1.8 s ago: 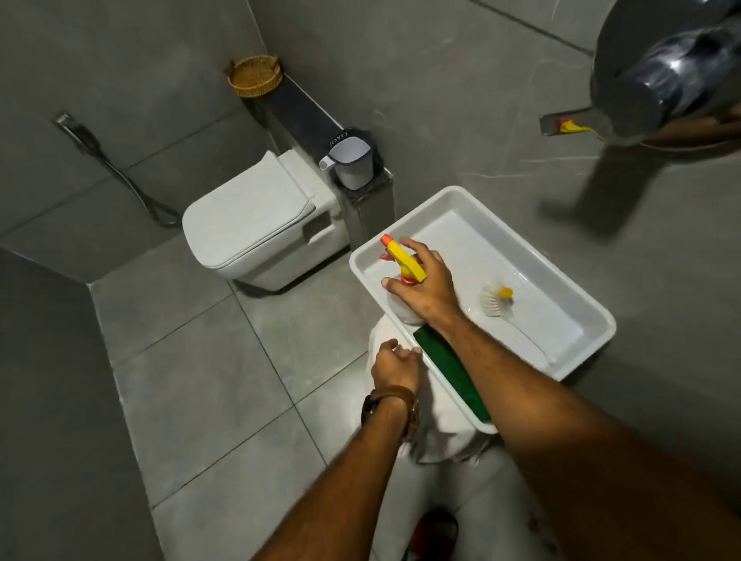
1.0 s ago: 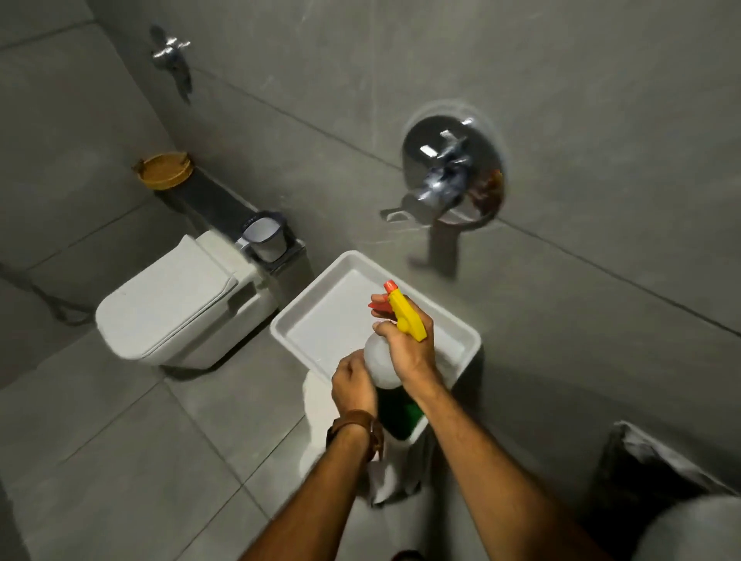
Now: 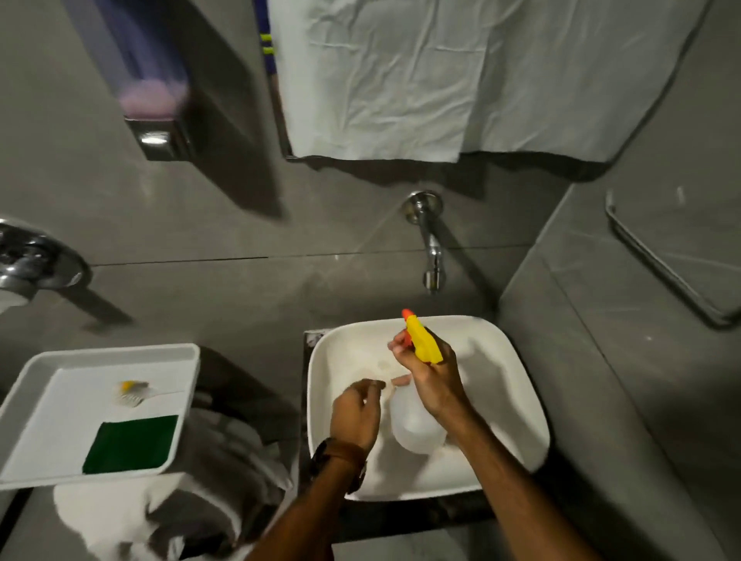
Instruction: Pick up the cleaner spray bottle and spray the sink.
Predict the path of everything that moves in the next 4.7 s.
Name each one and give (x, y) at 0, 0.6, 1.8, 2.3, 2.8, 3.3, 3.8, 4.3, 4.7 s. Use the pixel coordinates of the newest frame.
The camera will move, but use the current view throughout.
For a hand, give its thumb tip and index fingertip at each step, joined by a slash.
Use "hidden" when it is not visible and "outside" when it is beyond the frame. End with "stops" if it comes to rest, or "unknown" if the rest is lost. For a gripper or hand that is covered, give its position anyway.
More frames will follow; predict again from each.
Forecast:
spray bottle with yellow trigger head: (418, 399) (472, 507) (544, 478) (574, 548) outside (470, 559) (495, 510) (490, 483) (442, 492)
left hand: (374, 387)/(386, 388) (321, 417)/(306, 387) stops
right hand: (396, 346)/(391, 321) (425, 433)/(429, 442) (496, 398)/(491, 392) (503, 454)/(502, 454) (457, 466)/(469, 486) (406, 470)/(420, 477) (448, 420)/(451, 426) (457, 397)/(454, 388) (399, 403)/(399, 405)

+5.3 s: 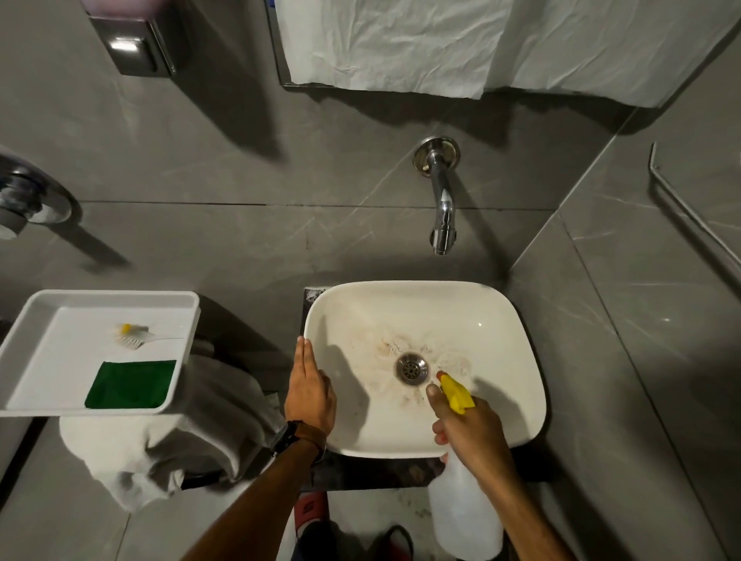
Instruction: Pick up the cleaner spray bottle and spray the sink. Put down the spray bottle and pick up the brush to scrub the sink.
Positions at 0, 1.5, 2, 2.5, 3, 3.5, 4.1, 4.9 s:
spray bottle with yellow trigger head: (463, 484) (501, 539) (402, 469) (212, 396) (84, 372) (76, 374) stops
white and yellow scrub brush: (141, 338) (141, 338) (141, 338) (141, 338) (141, 338) (141, 338) (142, 327) (329, 320)
left hand: (320, 372)/(303, 341) (318, 375)/(303, 343) (295, 365)/(278, 345) (98, 404)/(76, 397) (59, 412)/(27, 419) (75, 409)/(33, 415) (97, 396)/(62, 391) (297, 337)/(276, 319)
right hand: (434, 386)/(431, 387) (461, 431)/(466, 405) (332, 408)/(353, 404) (75, 378)/(94, 377) outside (46, 370)/(28, 349) (146, 336)/(150, 330) (342, 332)/(339, 324)

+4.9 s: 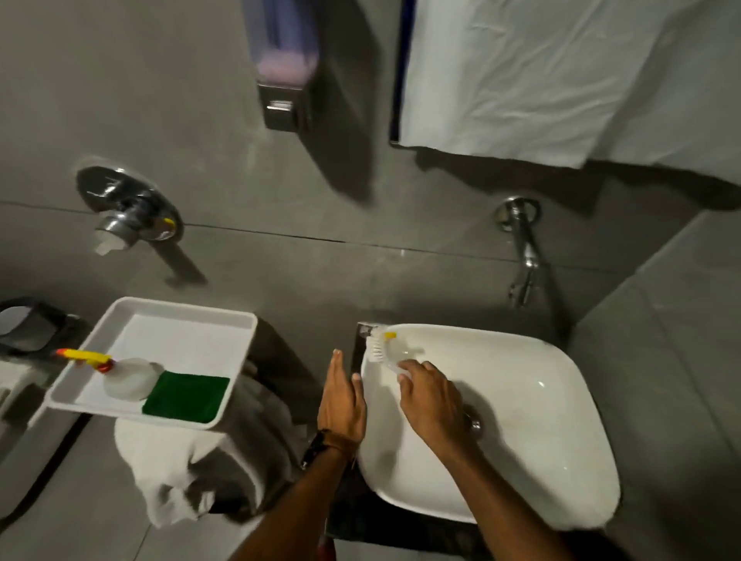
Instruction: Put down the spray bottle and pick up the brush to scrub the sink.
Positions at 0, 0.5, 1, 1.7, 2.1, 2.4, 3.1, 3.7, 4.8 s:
white and yellow scrub brush: (389, 359) (497, 403) (538, 415) (471, 437) (546, 467) (404, 466) (398, 377) (399, 394) (432, 469)
left hand: (357, 372)/(337, 351) (386, 397)/(367, 368) (388, 396)/(370, 367) (391, 392)/(370, 366) (393, 393)/(372, 367) (393, 393)/(372, 366) (394, 394)/(372, 366) (385, 401)/(371, 368) (368, 414)/(363, 368)
right hand: (404, 373)/(399, 364) (498, 422)/(496, 421) (531, 432)/(531, 428) (469, 458)/(464, 455) (543, 485)/(540, 484) (415, 489)/(414, 483) (411, 407)/(398, 380) (405, 420)/(394, 412) (443, 493)/(437, 483)

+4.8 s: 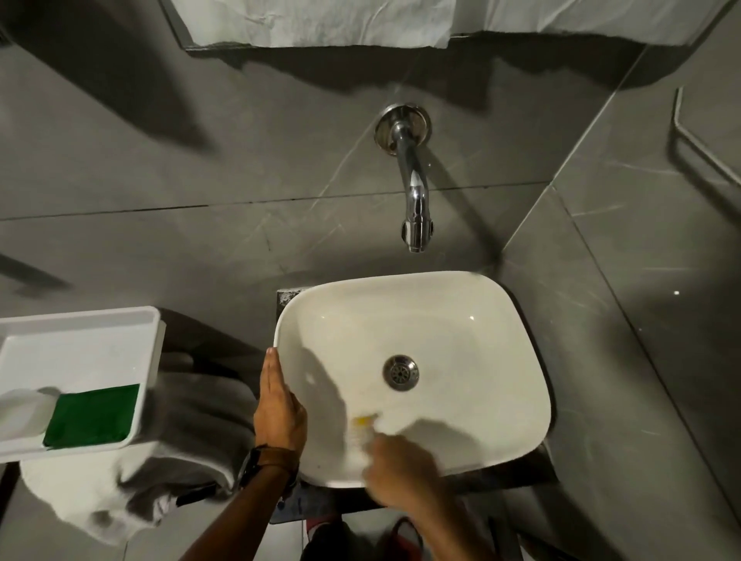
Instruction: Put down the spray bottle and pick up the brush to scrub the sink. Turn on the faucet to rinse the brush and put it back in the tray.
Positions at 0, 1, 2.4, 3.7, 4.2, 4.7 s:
white and yellow scrub brush: (367, 436) (451, 406) (332, 454) (430, 305) (440, 302) (440, 300)
left hand: (288, 397)/(272, 349) (286, 397)/(271, 351) (391, 229)/(395, 225) (435, 238)/(427, 232) stops
right hand: (376, 462)/(373, 449) (456, 426)/(452, 420) (342, 458)/(353, 452) (447, 317)/(444, 309) (467, 302)/(447, 312) (468, 306)/(451, 316)

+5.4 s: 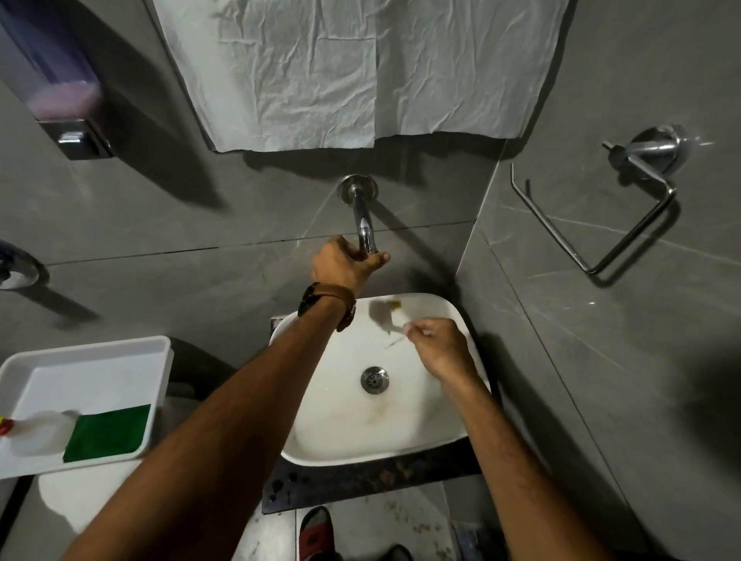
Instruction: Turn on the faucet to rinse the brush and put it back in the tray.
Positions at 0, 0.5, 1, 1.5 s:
white and yellow scrub brush: (397, 322) (329, 349) (145, 382) (107, 387)
left hand: (388, 254)/(360, 255) (247, 299)/(258, 302) (42, 424)/(41, 424) (69, 452)/(32, 472)
right hand: (407, 326)/(404, 336) (343, 352)/(338, 368) (159, 370)/(158, 378) (120, 382)/(117, 377)

